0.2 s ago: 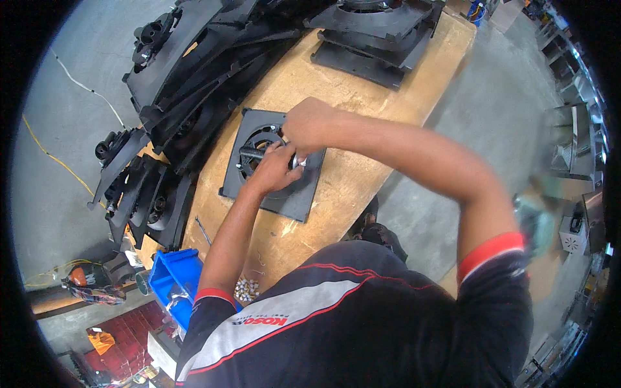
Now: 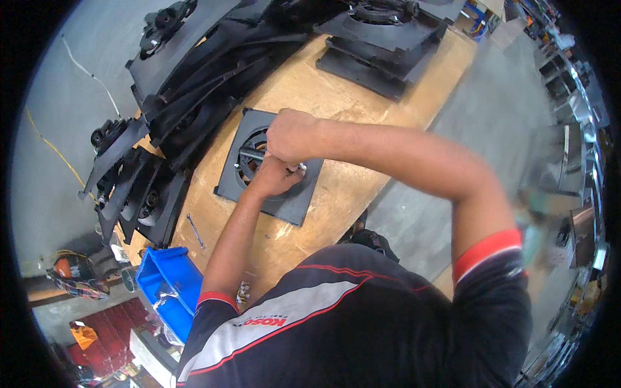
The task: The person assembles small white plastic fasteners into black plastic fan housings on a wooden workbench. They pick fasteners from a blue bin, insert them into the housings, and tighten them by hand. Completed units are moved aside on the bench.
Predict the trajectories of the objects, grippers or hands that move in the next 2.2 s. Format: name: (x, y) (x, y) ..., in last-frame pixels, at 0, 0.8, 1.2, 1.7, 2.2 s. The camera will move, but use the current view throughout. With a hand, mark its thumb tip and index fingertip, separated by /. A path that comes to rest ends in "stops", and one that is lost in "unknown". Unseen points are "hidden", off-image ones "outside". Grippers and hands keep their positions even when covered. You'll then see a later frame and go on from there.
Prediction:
silver metal fitting with round flared end: (295, 167) (314, 140) (312, 171) (311, 189) (314, 159)
right hand: (293, 162)/(292, 149) (315, 149)/(322, 137) (309, 176)/(317, 170) (311, 174)/(310, 192) (318, 138)/(310, 155)

